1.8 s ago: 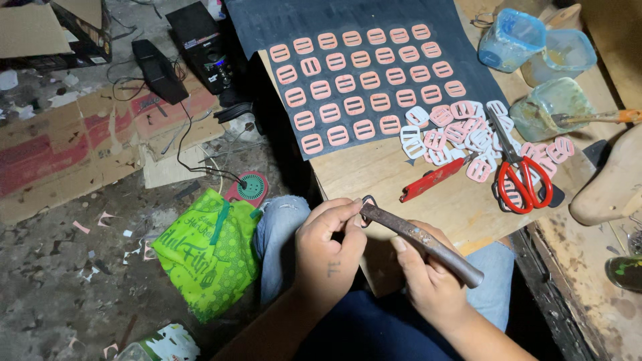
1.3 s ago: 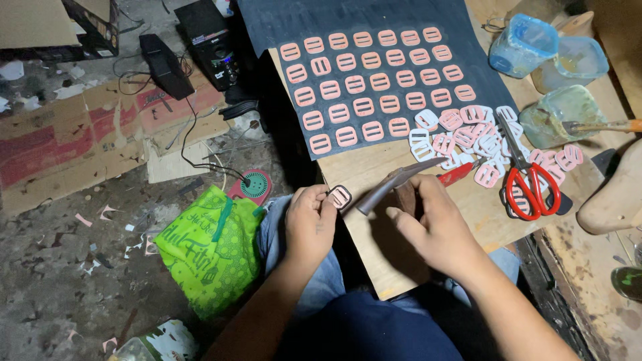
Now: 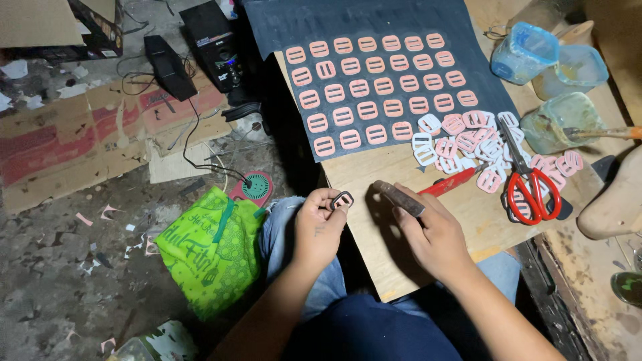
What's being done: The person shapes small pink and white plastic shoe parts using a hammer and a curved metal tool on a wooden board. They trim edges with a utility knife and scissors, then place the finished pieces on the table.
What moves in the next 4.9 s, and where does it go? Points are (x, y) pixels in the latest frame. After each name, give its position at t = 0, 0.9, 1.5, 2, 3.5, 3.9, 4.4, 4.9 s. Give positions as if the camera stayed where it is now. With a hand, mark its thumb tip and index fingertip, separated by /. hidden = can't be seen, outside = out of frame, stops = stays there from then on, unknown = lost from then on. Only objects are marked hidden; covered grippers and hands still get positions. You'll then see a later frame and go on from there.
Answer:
wooden-handled metal hammer: (406, 209) (379, 223) (400, 209) (408, 196) (406, 192) (409, 187) (423, 165) (441, 244)
black-covered pink buckle with open slots: (342, 202) (337, 205) (338, 205) (338, 208) (371, 220) (362, 206) (348, 194) (362, 194)
left hand: (346, 207)/(340, 195) (338, 210)/(331, 194) (332, 211)/(324, 191) (334, 212)/(329, 202) (364, 222)/(360, 211) (366, 211)/(369, 195) (345, 195)/(345, 180) (362, 197)/(361, 181)
right hand: (400, 213)/(397, 188) (358, 227)/(342, 195) (375, 208)/(369, 178) (382, 198)/(382, 178) (387, 229)/(378, 213) (403, 206)/(413, 188) (425, 194)/(447, 176) (409, 251)/(418, 235)

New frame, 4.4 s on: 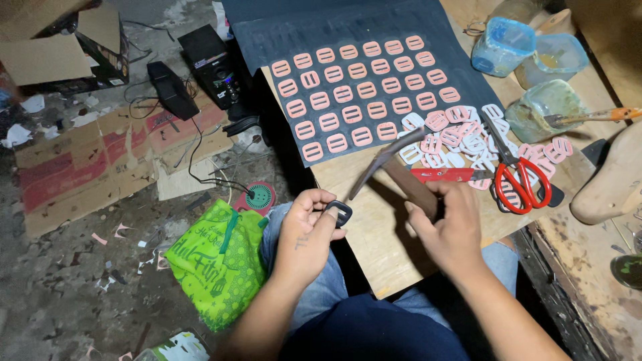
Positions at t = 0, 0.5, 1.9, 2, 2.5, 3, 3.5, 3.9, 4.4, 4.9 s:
wooden-handled metal hammer: (406, 180) (426, 256) (421, 260) (421, 260) (425, 243) (393, 215) (381, 219) (377, 217) (385, 215) (379, 227)
black-covered pink buckle with open slots: (338, 213) (351, 211) (370, 221) (376, 224) (350, 205) (342, 204) (341, 209) (335, 206) (343, 203) (348, 206)
left hand: (335, 214)/(334, 200) (350, 214)/(350, 199) (365, 222)/(369, 212) (368, 226)/(373, 218) (341, 213)/(345, 206) (346, 222)/(347, 216) (347, 223)/(346, 219) (345, 222)/(342, 217) (343, 221)/(339, 211) (348, 214)/(327, 198)
right hand: (411, 208)/(430, 189) (396, 264)/(404, 248) (398, 264)/(401, 255) (395, 265)/(401, 256) (407, 246)/(412, 234) (369, 222)/(364, 197) (363, 225)/(350, 196) (360, 217)/(348, 193) (363, 218)/(355, 196) (363, 233)/(343, 207)

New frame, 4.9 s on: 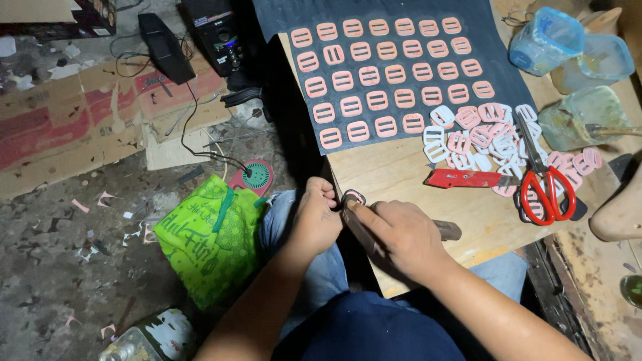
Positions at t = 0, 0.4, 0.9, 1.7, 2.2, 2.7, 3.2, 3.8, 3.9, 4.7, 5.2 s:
wooden-handled metal hammer: (391, 229) (387, 224) (412, 209) stops
black-covered pink buckle with open slots: (353, 199) (349, 198) (345, 198) (363, 221) (380, 241) (557, 201) (533, 205) (581, 32) hidden hidden hidden
left hand: (352, 208)/(331, 188) (341, 202)/(330, 187) (348, 205)/(334, 194) (353, 227)/(355, 218) (372, 242)/(376, 231) (365, 238)/(360, 216) (329, 208)/(326, 187) (276, 181)/(294, 169) (271, 184)/(287, 169) (315, 204)/(328, 193) (326, 211)/(336, 201)
right hand: (370, 231)/(353, 202) (366, 224)/(355, 197) (382, 205)/(374, 169) (379, 217)/(371, 207) (393, 240)/(388, 232) (577, 204)/(576, 201) (549, 212)/(549, 206) (625, 39)/(622, 32) (600, 56)/(600, 48) (553, 210)/(562, 200) (519, 199)/(539, 189)

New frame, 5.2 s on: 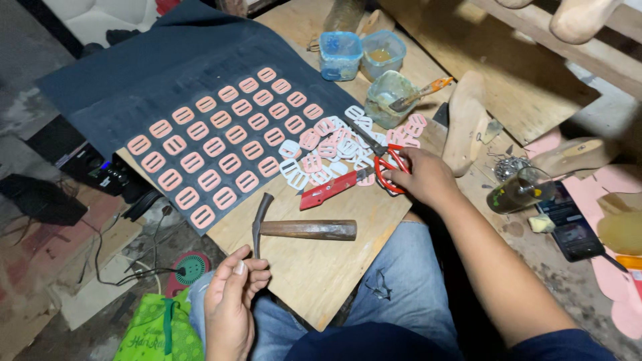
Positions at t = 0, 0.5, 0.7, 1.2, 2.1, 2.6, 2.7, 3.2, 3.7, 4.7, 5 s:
wooden-handled metal hammer: (299, 229) (299, 229) (299, 229) (299, 229) (339, 130) (342, 136) stops
black-covered pink buckle with solid back: hidden hidden (387, 181) (339, 226) (265, 249) (261, 239) (264, 231) (270, 229) stops
red utility knife: (332, 189) (332, 189) (332, 189) (332, 189) (332, 189) (311, 182) (319, 186) (319, 205) (331, 203) (304, 222) (302, 218)
red-handled scissors: (382, 153) (355, 135) (360, 143) stops
left hand: (240, 267)/(249, 252) (264, 270)/(264, 251) (268, 272)/(266, 253) (302, 276)/(293, 250) (263, 253)/(259, 239) (266, 248)/(253, 234) (269, 241)/(257, 229) (274, 240)/(264, 229) (275, 241)/(267, 232) stops
right hand: (390, 173)/(401, 157) (372, 143)/(373, 142) (391, 167)/(401, 163) (348, 225)/(342, 224) (345, 145)/(348, 125) (320, 198)/(322, 179) (307, 203)/(314, 191) (300, 218)/(305, 200) (301, 211)/(305, 205) (278, 227)/(279, 220) (279, 226)/(280, 221)

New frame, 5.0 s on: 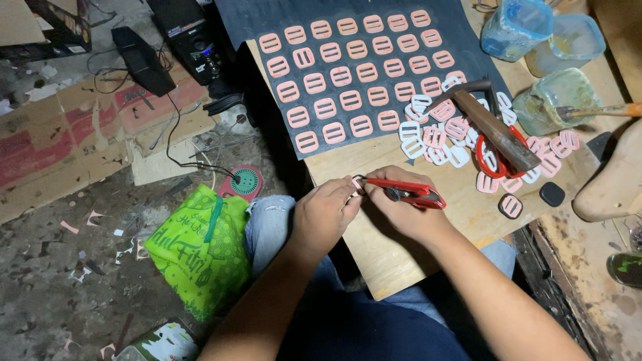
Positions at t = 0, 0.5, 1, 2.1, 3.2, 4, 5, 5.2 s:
black-covered pink buckle with solid back: (357, 186) (358, 184) (357, 184) (357, 183) (354, 185) (316, 190) (303, 190) (306, 194)
red utility knife: (403, 192) (416, 202) (402, 212) (404, 213) (405, 225) (397, 179) (417, 179) (417, 179)
red-handled scissors: (495, 139) (495, 139) (495, 139) (495, 139) (495, 139) (495, 139) (475, 129) (476, 128)
left hand: (359, 199)/(355, 186) (359, 197)/(352, 183) (355, 199)/(349, 190) (352, 180)/(339, 173) (344, 188)/(336, 184) (311, 186)/(314, 179) (301, 190)/(299, 170) (305, 198)/(305, 180)
right hand: (370, 188)/(369, 183) (381, 191)/(382, 179) (366, 200)/(367, 184) (369, 196)/(370, 186) (369, 210)/(368, 198) (370, 195)/(390, 195) (468, 156)/(492, 149) (473, 159)/(491, 145)

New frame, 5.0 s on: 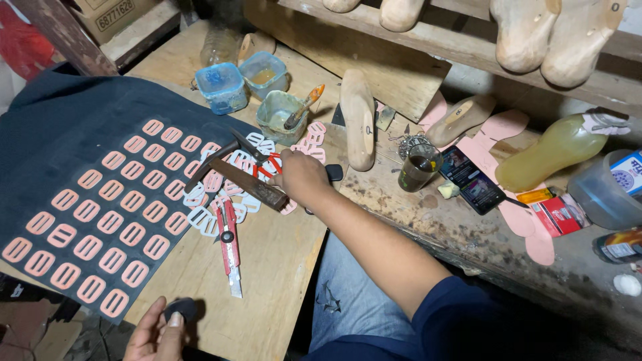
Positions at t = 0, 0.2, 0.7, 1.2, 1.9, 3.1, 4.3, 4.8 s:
black-covered pink buckle with solid back: (182, 311) (180, 315) (199, 302) (193, 285) (196, 292) (199, 296) (198, 292) (203, 296)
red-handled scissors: (263, 160) (263, 160) (287, 167) (270, 300) (279, 297) (280, 297) (282, 299) (285, 299)
left hand: (178, 314)/(164, 298) (181, 320)/(171, 305) (195, 300)/(186, 298) (184, 294)/(178, 285) (179, 298)/(185, 285) (184, 303)/(190, 289) (175, 297)/(195, 294) (178, 297)/(202, 293)
right hand: (275, 181)/(287, 164) (279, 181)/(283, 162) (298, 188)/(296, 165) (280, 310)/(271, 314) (285, 305)/(283, 313) (293, 314)/(296, 311) (290, 306)/(286, 318) (292, 310)/(292, 313)

